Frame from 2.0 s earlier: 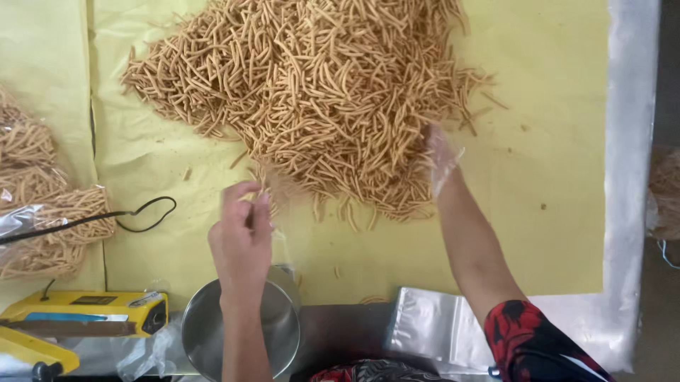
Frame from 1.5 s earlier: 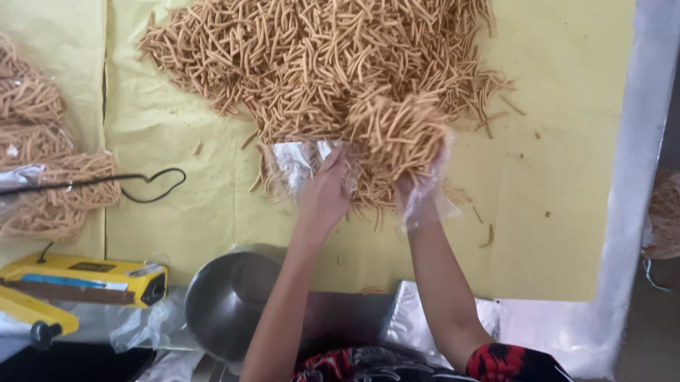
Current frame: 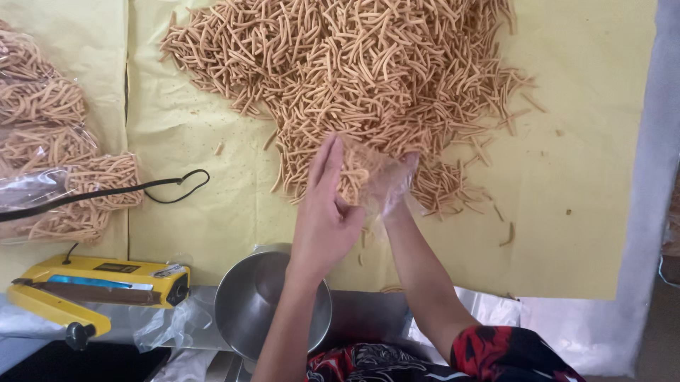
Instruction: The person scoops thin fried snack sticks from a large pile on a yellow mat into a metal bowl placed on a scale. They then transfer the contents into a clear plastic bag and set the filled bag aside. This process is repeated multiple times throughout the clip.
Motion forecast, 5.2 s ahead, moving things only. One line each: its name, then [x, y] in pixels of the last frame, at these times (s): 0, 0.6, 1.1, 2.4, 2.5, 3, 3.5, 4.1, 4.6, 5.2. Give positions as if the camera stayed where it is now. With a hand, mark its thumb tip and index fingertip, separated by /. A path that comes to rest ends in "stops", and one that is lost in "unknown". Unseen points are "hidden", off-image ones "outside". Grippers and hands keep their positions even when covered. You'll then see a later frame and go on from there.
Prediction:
clear plastic snack bag: [359, 175] [335, 172] [357, 179] [353, 202] [344, 242] [278, 372] [287, 315] [275, 338] stops
left hand: [353, 209]/[336, 137] [367, 201]/[365, 137] [347, 213]/[326, 154] [358, 229]/[326, 171] [333, 279]/[298, 210] outside/[267, 343] [273, 333]/[279, 292] outside/[225, 364] outside/[196, 360] [255, 361]/[257, 348]
right hand: [414, 149]/[379, 132] [498, 149]/[462, 126] [501, 215]/[478, 210] [490, 180]/[471, 153] [504, 184]/[486, 158] [461, 227]/[446, 218] [445, 214]/[425, 204] [374, 189]/[382, 170] [397, 195]/[405, 192] [426, 224]/[423, 201]

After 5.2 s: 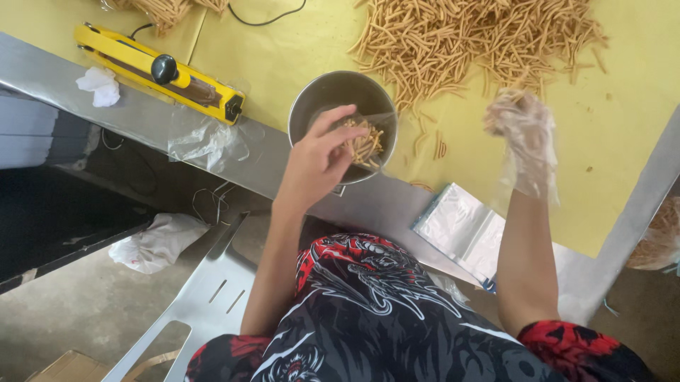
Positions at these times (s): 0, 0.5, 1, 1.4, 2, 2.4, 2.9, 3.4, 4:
clear plastic snack bag: [367, 142] [359, 145] [370, 142] [370, 142] [370, 142] [374, 135] outside outside outside
left hand: [345, 150]/[361, 128] [347, 147]/[357, 126] [332, 145]/[342, 122] [332, 140]/[341, 117] [343, 131]/[354, 110] [354, 135]/[370, 93] outside outside [484, 270]/[482, 268]
right hand: [511, 113]/[512, 97] [352, 153]/[348, 147] [405, 149]/[390, 133] [561, 57]/[551, 39] [588, 121]/[532, 103] [511, 91]/[502, 70] [456, 128]/[462, 104] [509, 192]/[507, 179] [633, 325]/[614, 293]

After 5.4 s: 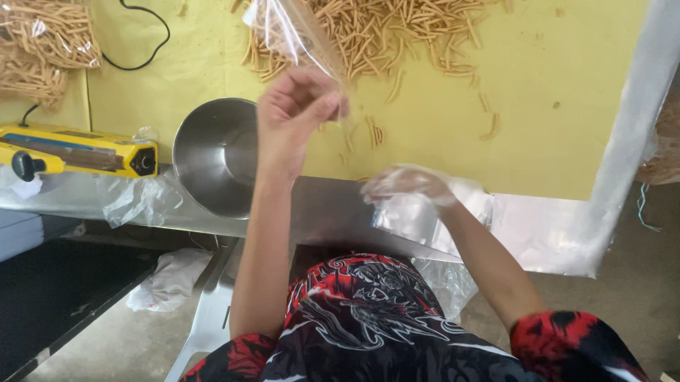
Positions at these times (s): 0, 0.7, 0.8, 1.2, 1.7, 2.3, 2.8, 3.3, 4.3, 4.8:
clear plastic snack bag: [297, 45] [227, 40] [230, 48] [198, 5] outside outside outside outside outside outside
left hand: [330, 101]/[321, 89] [252, 92]/[244, 59] [251, 93]/[256, 58] [190, 67]/outside [229, 17]/outside [280, 15]/outside [313, 22]/outside [311, 18]/outside [289, 28]/outside [299, 24]/outside
right hand: [398, 178]/[375, 178] [319, 167]/[314, 164] [303, 172]/[298, 170] [364, 94]/[351, 110] [347, 39]/[313, 12] [383, 17]/[365, 6] outside outside outside outside

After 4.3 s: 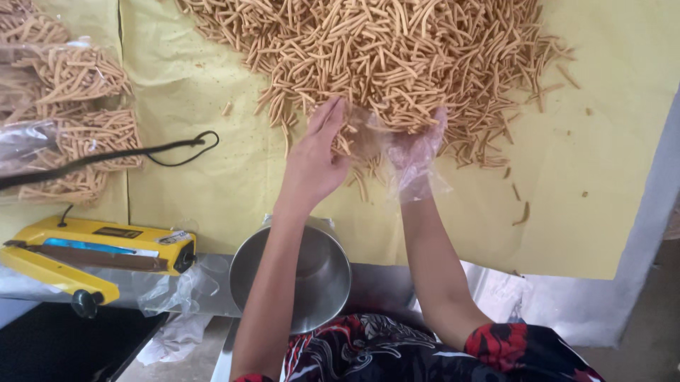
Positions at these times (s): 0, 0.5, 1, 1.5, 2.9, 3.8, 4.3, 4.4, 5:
clear plastic snack bag: [356, 136] [342, 126] [310, 259] [279, 376] [294, 317] [290, 336] [290, 336] [290, 336] [293, 329]
left hand: [338, 158]/[341, 98] [347, 151]/[352, 96] [288, 265]/[287, 206] outside/[271, 352] [312, 323]/[288, 295] [243, 362]/[223, 348] [250, 351]/[234, 338] [274, 352]/[266, 341] [285, 344]/[281, 334]
right hand: [446, 104]/[426, 82] [433, 114]/[432, 84] [506, 167]/[493, 144] [476, 105]/[494, 94] [435, 146]/[452, 130] [447, 168]/[454, 169] [444, 243]/[441, 233] [407, 276]/[412, 276] [336, 308]/[334, 291]

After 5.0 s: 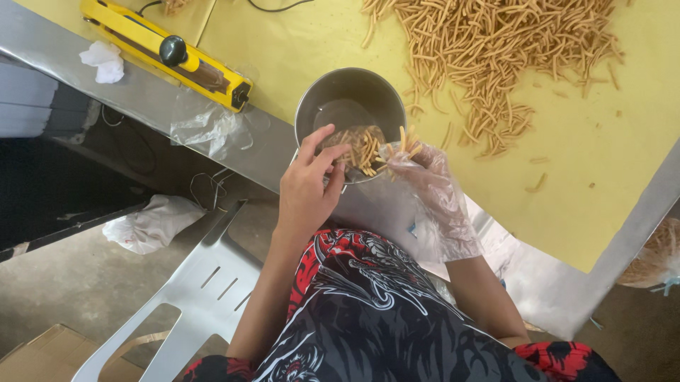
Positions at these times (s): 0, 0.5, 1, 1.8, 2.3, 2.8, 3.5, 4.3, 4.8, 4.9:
clear plastic snack bag: [359, 151] [364, 150] [367, 143] outside outside stops
left hand: [341, 166]/[347, 149] [350, 161]/[359, 149] [370, 147]/[378, 115] unknown
right hand: [391, 165]/[390, 156] [487, 135]/[492, 129] [471, 155]/[488, 129] [437, 153]/[459, 126] [433, 150]/[452, 134] [424, 141]/[451, 121] [478, 190]/[483, 187] [538, 315]/[540, 312] [529, 290]/[535, 284] [528, 285]/[531, 279]

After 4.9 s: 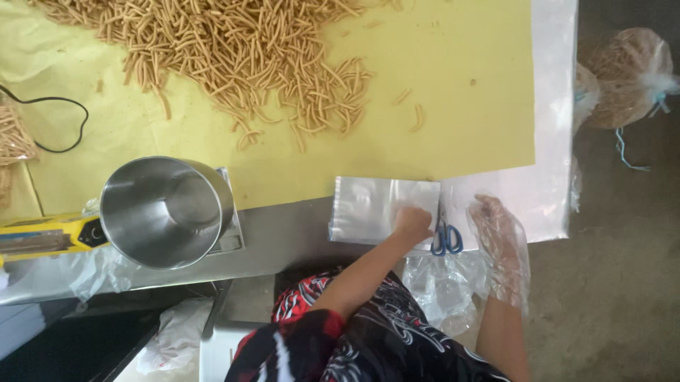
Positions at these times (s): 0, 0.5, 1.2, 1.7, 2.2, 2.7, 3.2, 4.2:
clear plastic snack bag: [387, 209] [398, 199] [188, 99] [179, 55] [213, 56] [225, 27] [186, 29] [209, 48]
left hand: [429, 234]/[421, 226] [397, 205]/[392, 188] [183, 117]/[182, 92] [211, 73]/[214, 45] [246, 57]/[241, 18] [251, 46]/outside [190, 45]/outside [222, 64]/[178, 1]
right hand: [471, 211]/[476, 201] [473, 192]/[475, 183] outside outside outside outside [384, 41]/[374, 55] outside

